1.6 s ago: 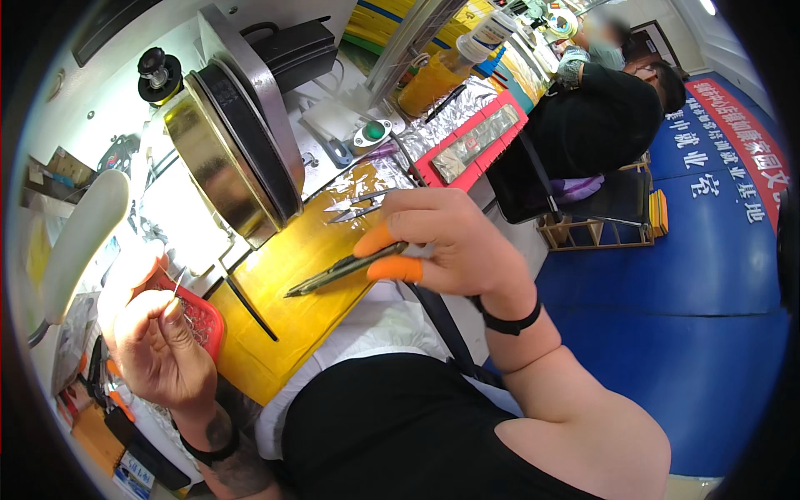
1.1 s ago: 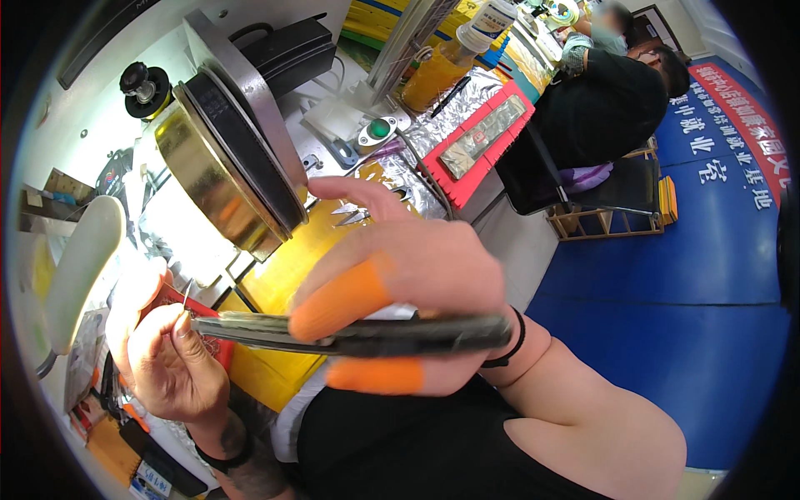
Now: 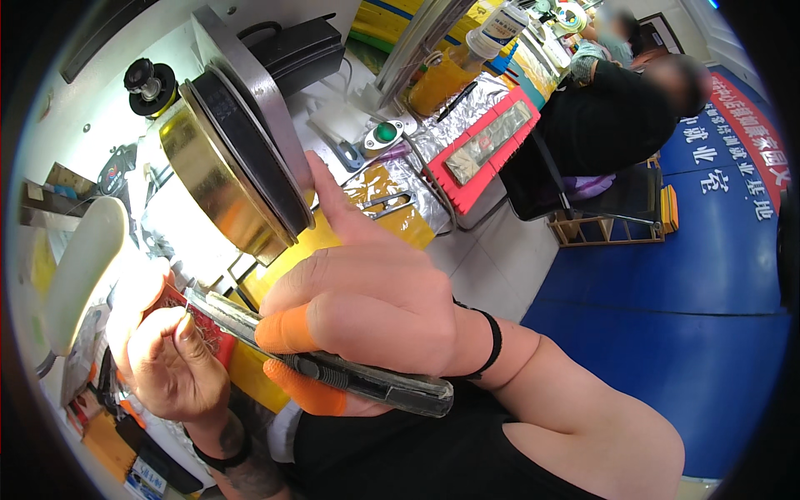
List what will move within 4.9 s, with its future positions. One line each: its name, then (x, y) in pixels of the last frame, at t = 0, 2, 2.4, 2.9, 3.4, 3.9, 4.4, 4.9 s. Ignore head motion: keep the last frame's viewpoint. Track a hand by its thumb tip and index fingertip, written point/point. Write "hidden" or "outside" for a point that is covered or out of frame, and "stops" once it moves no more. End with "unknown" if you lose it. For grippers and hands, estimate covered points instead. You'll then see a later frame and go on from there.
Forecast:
dark utility knife: (319, 364) (400, 222) stops
left hand: (176, 322)/(169, 310) (166, 342)/(168, 338) (172, 340)/(173, 338) (183, 335)/(180, 316) (166, 340)/(178, 321) (203, 340)/(199, 337) (204, 321)/(217, 318) (196, 325)/(214, 318)
right hand: (307, 357)/(298, 332) (294, 315)/(301, 304) (239, 323)/(257, 302) (244, 313)/(265, 297) (241, 338)/(259, 321) (243, 336)/(261, 319) (259, 332)/(269, 314) (246, 337)/(249, 316)

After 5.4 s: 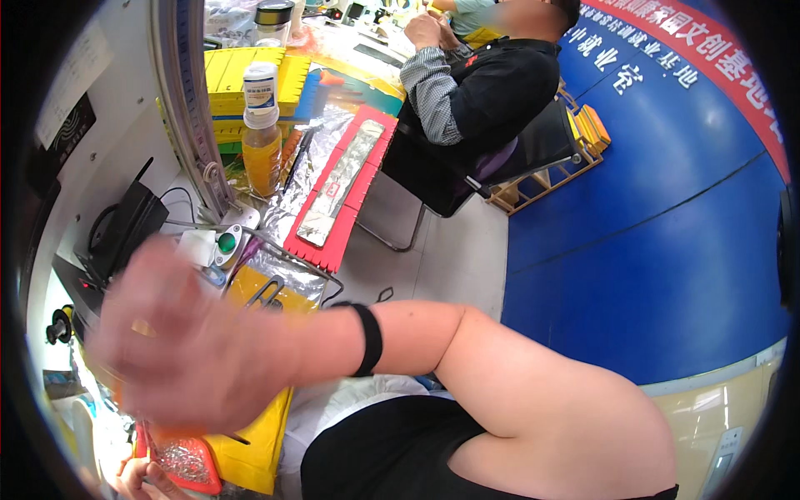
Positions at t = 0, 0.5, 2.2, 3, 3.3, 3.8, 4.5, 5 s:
small white labeled bottle: (260, 87) (392, 26) (314, 100) (267, 85) stops
left hand: (147, 460)/(143, 461) (144, 447)/(139, 443) (145, 457)/(141, 450) (139, 457)/(143, 455) (144, 454)/(150, 454) (148, 455)/(148, 449) stops
right hand: (175, 416)/(147, 386) (457, 16)/outside (336, 84)/(337, 55) (177, 438)/(177, 427) (164, 444)/(164, 425) (164, 440)/(164, 423) (170, 439)/(161, 425) (161, 437)/(154, 423)

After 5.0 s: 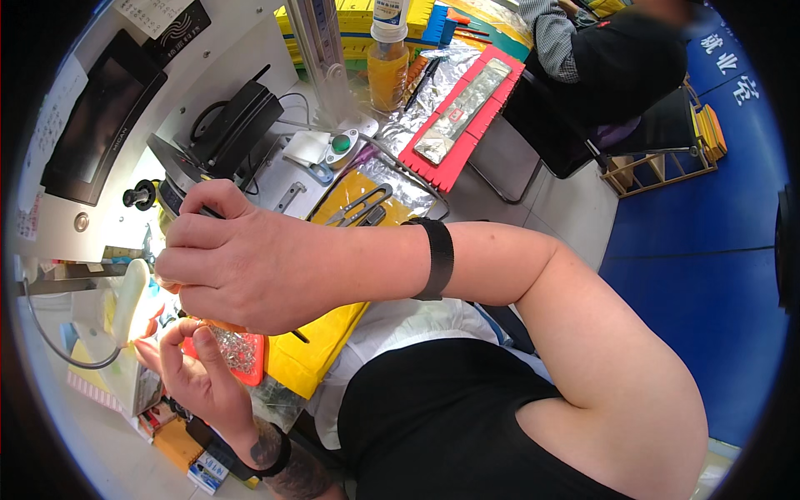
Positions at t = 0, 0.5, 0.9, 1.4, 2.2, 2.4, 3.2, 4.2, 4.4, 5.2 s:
left hand: (197, 327)/(195, 329) (198, 329)/(195, 326) (184, 313)/(184, 317) (194, 268)/(193, 258) (180, 269)/(178, 267) (189, 339)/(184, 341) (273, 328)/(269, 328) (336, 334)/(334, 334) (336, 347)/(332, 348) (281, 379)/(280, 379)
right hand: (216, 313)/(215, 298) (216, 314)/(213, 298) (214, 244)/(201, 225) (228, 212)/(215, 211) (235, 177)/(239, 171) (347, 66)/(347, 70) (250, 196)/(248, 181) outside unknown

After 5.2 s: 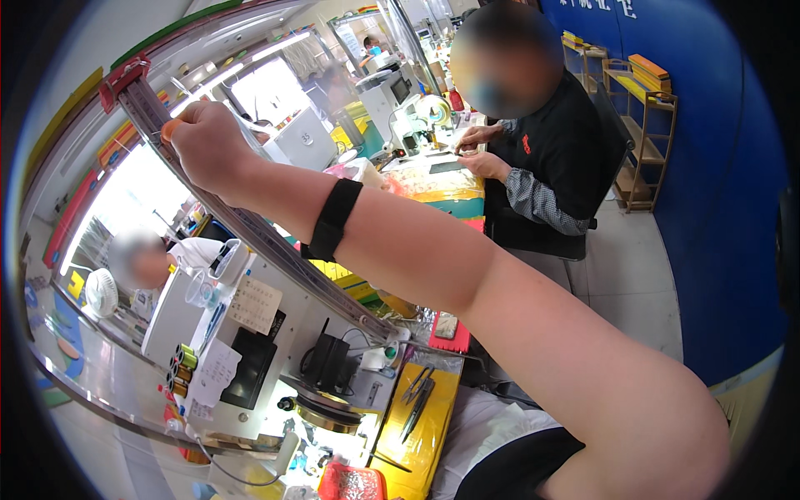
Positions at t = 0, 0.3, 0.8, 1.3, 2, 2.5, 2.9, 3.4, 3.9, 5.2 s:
left hand: outside (399, 499)/outside (401, 497)/outside (403, 498)/outside (402, 496)/outside (401, 496)/(402, 499) outside (359, 456)/(321, 446) (336, 438)/(332, 425) (319, 499)/(322, 499)
right hand: (168, 131)/(166, 144) (174, 127)/(177, 135) (295, 262)/(294, 271) (372, 316)/(371, 316) (370, 322)/(367, 322) (365, 336)/(365, 338) (361, 364)/(366, 358) (356, 375)/(359, 374) (330, 402)/(327, 404) (326, 457)/(324, 449)

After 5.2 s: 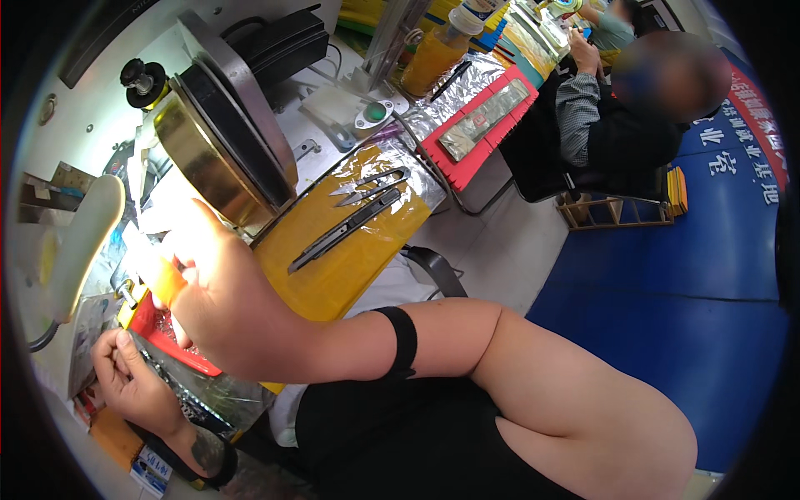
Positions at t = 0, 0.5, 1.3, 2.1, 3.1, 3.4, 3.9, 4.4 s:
left hand: (124, 333)/(128, 336) (148, 344)/(145, 344) (77, 305)/(80, 308) (175, 353)/(167, 339) (162, 369)/(160, 361) (157, 381)/(151, 375) (152, 393)/(145, 389) (113, 275)/(107, 263)
right hand: (159, 266)/(160, 240) (166, 295)/(179, 290) (275, 339)/(269, 322) (332, 263)/(332, 257) (235, 379)/(219, 355) (188, 364)/(188, 354) (181, 381)/(194, 379) (155, 251)/(159, 256)

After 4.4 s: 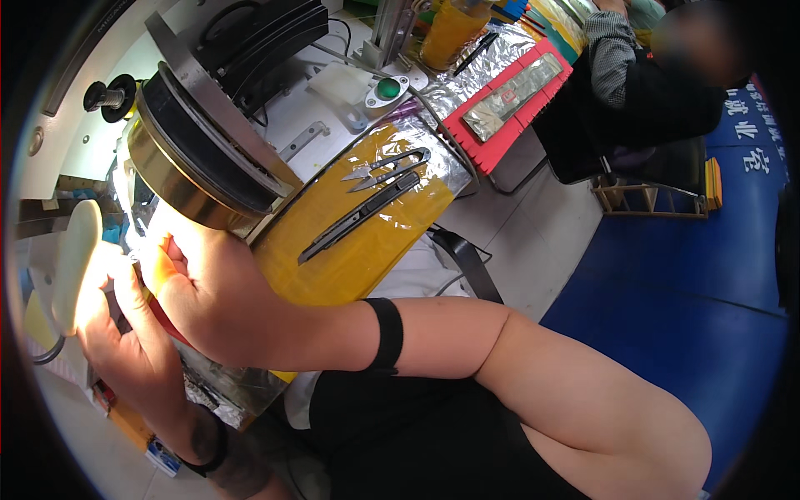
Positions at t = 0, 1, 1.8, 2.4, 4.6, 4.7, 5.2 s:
left hand: (119, 276)/(114, 264) (126, 307)/(112, 267) (177, 287)/(108, 259) (257, 263)/(232, 244) (101, 273)/(110, 244) (105, 300)/(106, 273) (169, 340)/(149, 303)
right hand: (153, 253)/(160, 256) (140, 286)/(142, 254) (140, 275)/(140, 256) (373, 52)/(358, 33) (232, 381)/(219, 361) (195, 364)/(184, 340) (181, 288)/(165, 252)

